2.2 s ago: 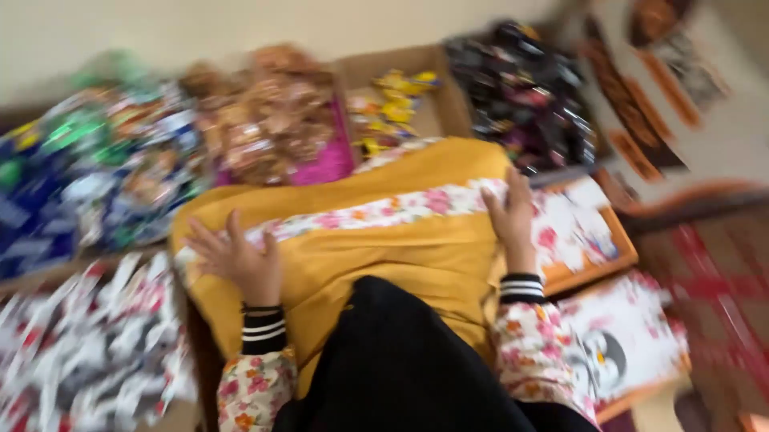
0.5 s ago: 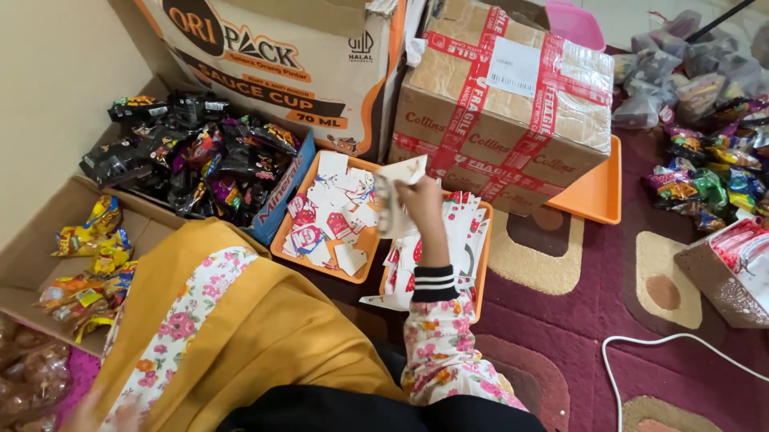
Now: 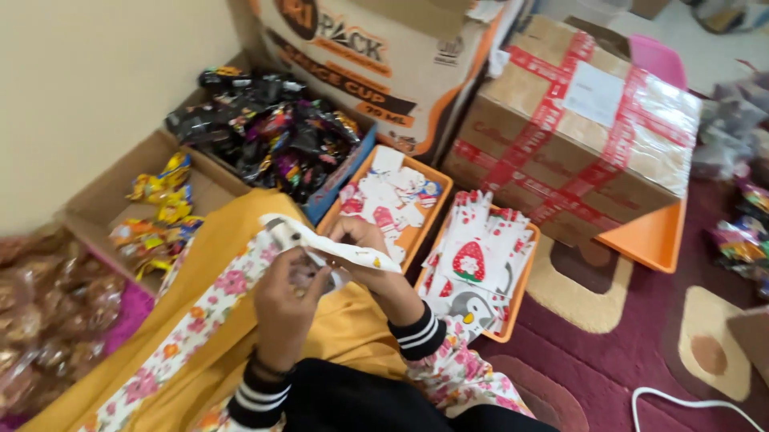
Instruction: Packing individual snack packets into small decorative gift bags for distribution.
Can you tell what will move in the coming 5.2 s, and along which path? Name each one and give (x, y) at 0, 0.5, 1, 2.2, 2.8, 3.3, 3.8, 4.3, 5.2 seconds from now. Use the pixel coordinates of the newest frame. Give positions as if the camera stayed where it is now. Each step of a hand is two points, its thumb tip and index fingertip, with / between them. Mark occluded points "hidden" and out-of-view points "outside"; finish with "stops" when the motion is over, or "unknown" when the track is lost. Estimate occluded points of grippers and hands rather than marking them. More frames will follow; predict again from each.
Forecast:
white penguin-print gift bag: (327, 252) (326, 256) (290, 268) (122, 313) outside outside (49, 326) (43, 323) (36, 331)
clear packet of brown crackers: hidden hidden hidden hidden (96, 329) (82, 310) (79, 343) (74, 348) (64, 358)
left hand: (325, 274)/(307, 252) (283, 264)/(293, 260) (292, 270)/(277, 241) (158, 348)/(103, 308) outside (28, 402)/outside (121, 359)/(57, 336) (93, 363)/(49, 323) (63, 369)/(18, 344)
right hand: (319, 249)/(335, 248) (346, 237)/(347, 228) (325, 259)/(307, 242) (115, 258)/(123, 269) (78, 362)/(99, 331) (104, 312)/(99, 305) (84, 351)/(61, 347) (66, 366)/(45, 361) (47, 303)/(50, 298)

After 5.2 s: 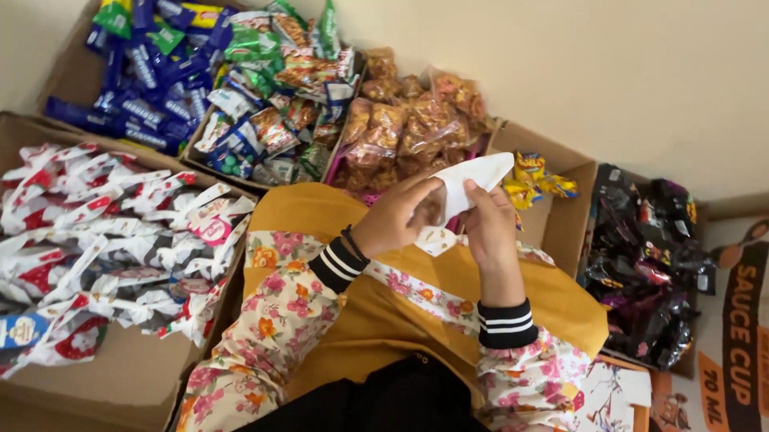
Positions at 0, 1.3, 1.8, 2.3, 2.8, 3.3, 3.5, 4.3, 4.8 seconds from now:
white penguin-print gift bag: (459, 194) (416, 189) (429, 189) (402, 203) (386, 202) (390, 189) (379, 198) (373, 164) (377, 134)
clear packet of brown crackers: (430, 210) (401, 192) hidden hidden hidden hidden hidden hidden hidden
blue and cream Pilus packet: hidden (320, 151) (383, 214) (350, 197) (354, 230) (362, 208) (338, 206) (348, 174) (357, 140)
left hand: (423, 214)/(444, 183) (304, 158)/(311, 153) (367, 216)/(376, 221) (326, 187)/(339, 199) (343, 216)/(357, 228) (350, 215)/(362, 208) (344, 206)/(345, 186) (192, 111)/(194, 106) (207, 113)/(201, 118)
right hand: (476, 184)/(473, 177) (447, 173)/(444, 172) (434, 188)/(435, 185) (413, 191)/(405, 186) (392, 190)/(383, 193) (405, 188)/(399, 178) (378, 199)/(379, 184) (407, 156)/(410, 143) (416, 133)/(409, 135)

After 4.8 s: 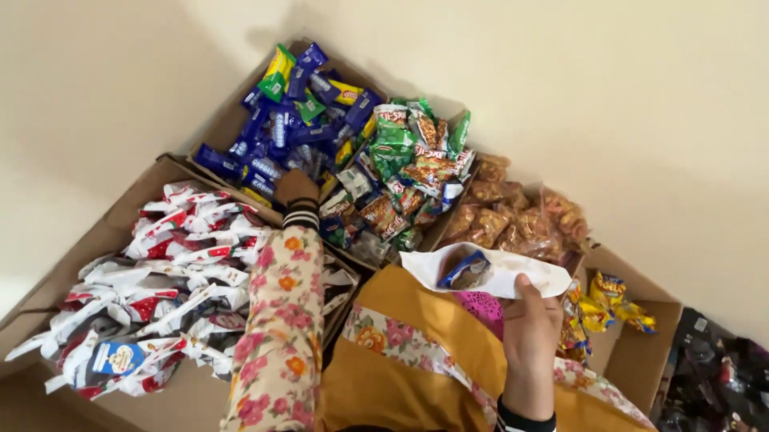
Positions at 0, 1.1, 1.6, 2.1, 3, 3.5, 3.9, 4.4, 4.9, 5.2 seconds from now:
white penguin-print gift bag: (487, 271) outside outside outside outside outside outside outside outside outside
blue and cream Pilus packet: (464, 270) (513, 422) outside hidden hidden hidden hidden hidden hidden hidden
left hand: (307, 183)/(299, 184) outside outside outside outside outside outside outside outside outside
right hand: (528, 284)/(521, 283) outside outside outside outside outside outside outside outside outside

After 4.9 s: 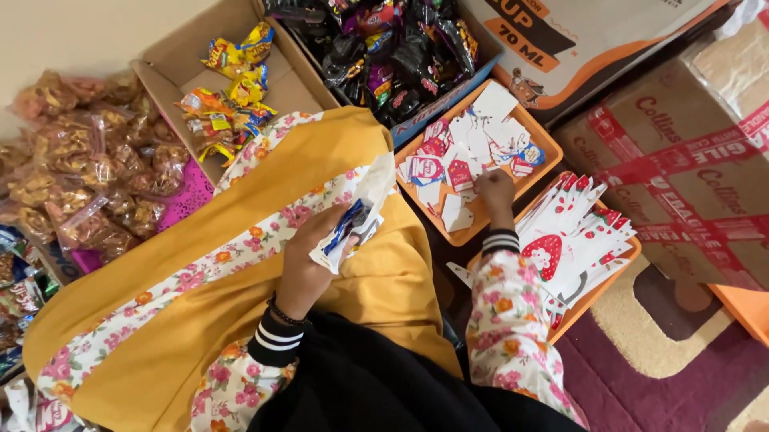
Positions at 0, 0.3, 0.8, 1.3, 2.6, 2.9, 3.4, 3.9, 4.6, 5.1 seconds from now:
white penguin-print gift bag: (358, 216) (360, 220) (368, 233) (370, 245) (371, 256) (379, 250) (352, 267) (347, 241) (347, 241) (345, 258)
dark blue Goriorio packet: (346, 226) (351, 225) (361, 231) (360, 246) hidden hidden (350, 266) (352, 228) hidden hidden
red birthday tag: (487, 175) (485, 171) (459, 184) (421, 187) (393, 236) (397, 238) hidden hidden (385, 264) (376, 282)
left hand: (357, 240)/(350, 207) (360, 246)/(350, 212) (365, 259)/(355, 226) (356, 269)/(361, 233) (390, 243)/(391, 234) (395, 252)/(391, 223) (313, 303)/(312, 226) (316, 239)/(325, 262) (319, 228)/(332, 226) (340, 262)/(344, 251)
right hand: (478, 179)/(481, 180) (495, 174)/(495, 169) (478, 170)/(480, 150) (450, 199)/(427, 179) (400, 228)/(405, 203) (403, 218)/(412, 198) (410, 209)/(422, 196) (378, 215)/(384, 192) (376, 209)/(389, 200) (372, 226)/(370, 196)

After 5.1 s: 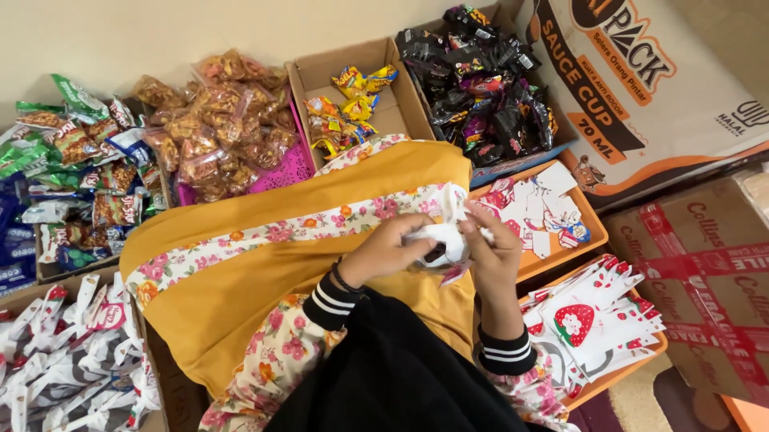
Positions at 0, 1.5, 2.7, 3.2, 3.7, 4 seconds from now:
white penguin-print gift bag: (439, 242) (387, 208) outside (114, 392) outside outside
red birthday tag: (454, 272) (417, 236) outside (120, 404) outside outside
left hand: (431, 245)/(436, 238) (344, 193)/(355, 200) outside (108, 417)/outside (50, 392)/(13, 413) (254, 268)/(221, 255)
right hand: (466, 225)/(471, 201) (457, 222)/(449, 214) (419, 212)/(421, 204) unknown

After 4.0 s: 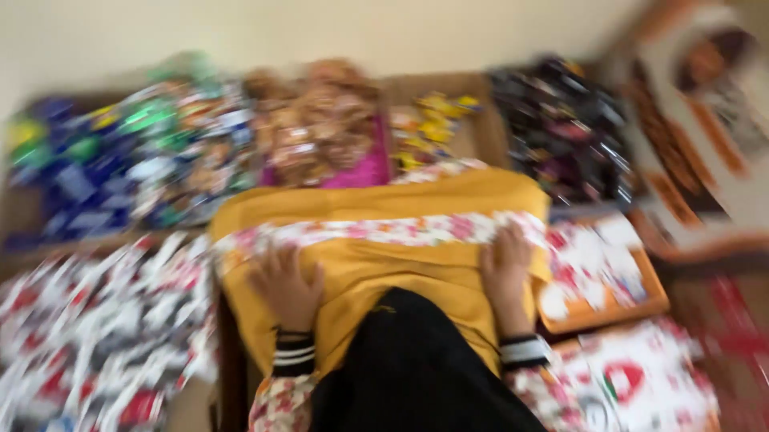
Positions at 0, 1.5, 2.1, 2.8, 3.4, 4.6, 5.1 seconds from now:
white strawberry-print gift bag: hidden (665, 391) (610, 299) (509, 291) (515, 294) (294, 174) (227, 169)
left hand: (319, 264)/(293, 245) (375, 249)/(372, 228) (584, 328)/(596, 303) (493, 260)/(498, 255) (511, 279)/(505, 273) (313, 180)/(288, 164) (274, 173)/(216, 177)
right hand: (485, 248)/(498, 230) (700, 399)/(697, 403) (607, 290)/(617, 292) (520, 293)/(526, 292) (519, 291)/(514, 286) (387, 202)/(382, 192) (329, 209)/(335, 202)

